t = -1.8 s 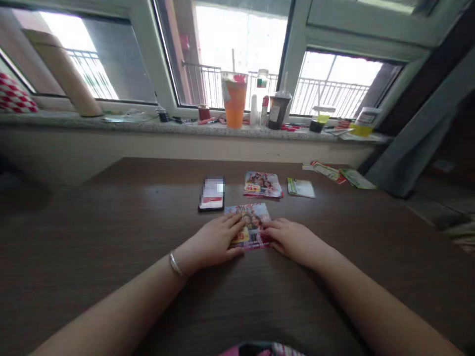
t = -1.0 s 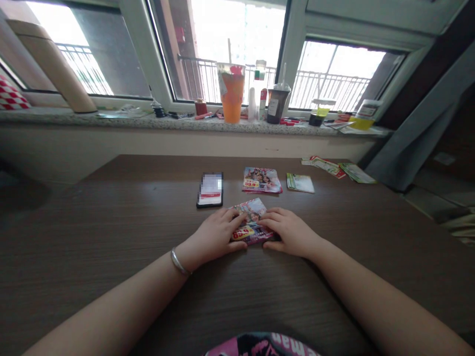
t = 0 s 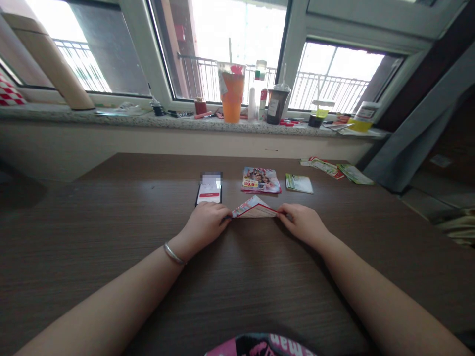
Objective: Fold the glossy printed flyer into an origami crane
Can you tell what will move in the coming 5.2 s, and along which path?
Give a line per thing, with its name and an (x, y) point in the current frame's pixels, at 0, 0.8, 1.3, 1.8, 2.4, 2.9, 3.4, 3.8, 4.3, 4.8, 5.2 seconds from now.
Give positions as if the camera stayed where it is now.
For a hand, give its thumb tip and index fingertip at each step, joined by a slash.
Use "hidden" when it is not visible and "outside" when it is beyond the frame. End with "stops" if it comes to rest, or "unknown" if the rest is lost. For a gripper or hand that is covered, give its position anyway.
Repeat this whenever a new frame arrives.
glossy printed square flyer: (256, 209) (256, 220) (256, 228) (257, 227) (255, 220) (254, 220) (255, 221) (254, 219) (255, 221) (259, 231) (266, 241)
left hand: (230, 218)/(231, 219) (230, 210)/(228, 209) (230, 220)/(234, 218) (242, 250)/(249, 223) (243, 235)/(246, 219) (244, 238)/(250, 222) (244, 246)/(250, 223) (242, 233)/(248, 223) (242, 240)/(250, 229) (244, 247)/(254, 227) (247, 249)/(261, 236)
right hand: (279, 215)/(278, 216) (279, 210)/(277, 202) (276, 217)/(269, 216) (275, 219)/(269, 215) (269, 254)/(257, 223) (264, 248)/(256, 225) (270, 241)/(264, 237) (270, 237)/(264, 236) (273, 225)/(270, 229) (274, 222)/(276, 228) (272, 221)/(270, 225)

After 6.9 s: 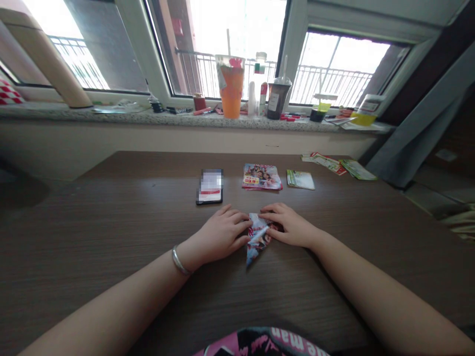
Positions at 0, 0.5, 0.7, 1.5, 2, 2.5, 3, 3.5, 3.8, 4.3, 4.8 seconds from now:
glossy printed square flyer: (257, 237) (253, 229) (253, 228) (252, 211) (253, 209) (254, 209) (253, 211) (257, 210) (257, 211) stops
left hand: (250, 239)/(255, 225) (249, 252)/(261, 234) (247, 257)/(261, 236) (235, 229)/(252, 224) (242, 233)/(255, 222) (243, 234)/(255, 221) (248, 238)/(258, 226) (252, 243)/(262, 227) (251, 244)/(261, 227) (250, 246)/(262, 228) (248, 248)/(260, 229)
right hand: (267, 231)/(258, 218) (262, 230)/(254, 212) (262, 229)/(256, 211) (264, 227)/(255, 226) (263, 228)/(251, 223) (268, 225)/(258, 222) (264, 220)/(266, 220) (262, 220)/(269, 205) (266, 216)/(272, 202) (267, 213)/(274, 200) (274, 208)/(280, 197)

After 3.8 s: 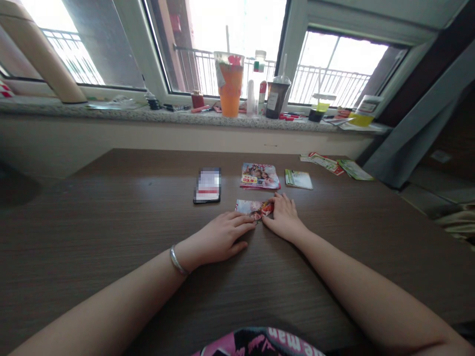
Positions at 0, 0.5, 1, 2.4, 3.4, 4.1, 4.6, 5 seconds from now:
glossy printed square flyer: (255, 211) (254, 212) (252, 213) (245, 210) (247, 206) (257, 207) stops
left hand: (247, 245)/(258, 228) (246, 248)/(259, 228) (245, 249)/(257, 229) (244, 239)/(251, 227) (237, 235)/(245, 220) (235, 234)/(239, 223) (234, 232)/(238, 223) (230, 226)/(234, 221)
right hand: (263, 216)/(270, 201) (264, 213)/(272, 200) (271, 208)/(278, 197) (261, 226)/(247, 220) (259, 233)/(254, 212) (275, 226)/(269, 212) stops

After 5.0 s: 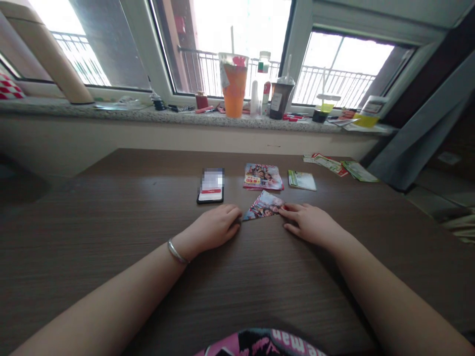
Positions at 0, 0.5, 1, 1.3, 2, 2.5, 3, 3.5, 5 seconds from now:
glossy printed square flyer: (263, 207) (258, 235) (261, 234) (259, 228) (258, 220) (266, 217) (263, 227) (259, 227) (257, 217)
left hand: (238, 224)/(243, 220) (243, 235)/(252, 215) (244, 238)/(254, 219) (246, 232)/(248, 223) (243, 227)/(250, 201) (245, 231)/(261, 220) (253, 242)/(254, 227) (251, 246)/(260, 219) (252, 236)/(258, 217)
right hand: (285, 225)/(277, 211) (268, 237)/(263, 223) (265, 234)/(259, 213) (261, 252)/(258, 222) (272, 222)/(272, 224) (279, 215)/(283, 193) (273, 228)/(262, 219) (270, 249)/(256, 220) (268, 236)/(261, 235)

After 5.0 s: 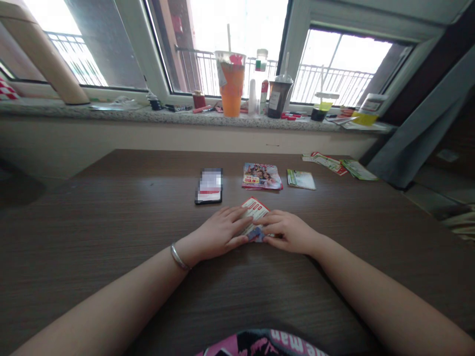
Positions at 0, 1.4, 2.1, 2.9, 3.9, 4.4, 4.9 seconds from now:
glossy printed square flyer: (255, 221) (263, 243) (262, 241) (256, 242) (243, 248) stops
left hand: (249, 241)/(256, 220) (248, 245)/(259, 229) (250, 247)/(261, 229) (246, 232)/(252, 220) (241, 228)/(236, 221) (241, 226)/(238, 218) (239, 225)/(234, 221)
right hand: (266, 241)/(258, 240) (269, 222)/(270, 226) (268, 220)/(266, 223) (264, 235)/(254, 226) (255, 249)/(244, 230) stops

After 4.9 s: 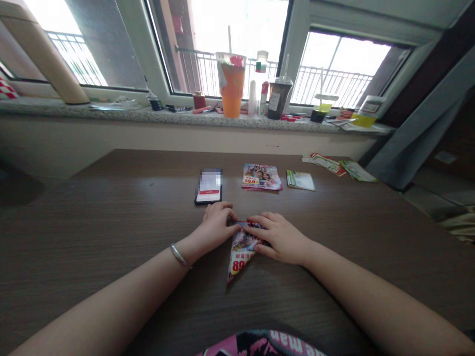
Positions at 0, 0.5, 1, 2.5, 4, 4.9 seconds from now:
glossy printed square flyer: (243, 248) (242, 246) (245, 242) (252, 228) (248, 240) (233, 236)
left hand: (239, 225)/(234, 222) (235, 222)/(236, 225) (242, 218)/(242, 220) (251, 219)/(247, 221) (250, 219)/(247, 221) (238, 213)/(234, 215)
right hand: (253, 250)/(242, 230) (253, 243)/(244, 228) (258, 229)/(252, 221) (260, 222)/(259, 223) (258, 225)/(259, 221) (250, 244)/(240, 233)

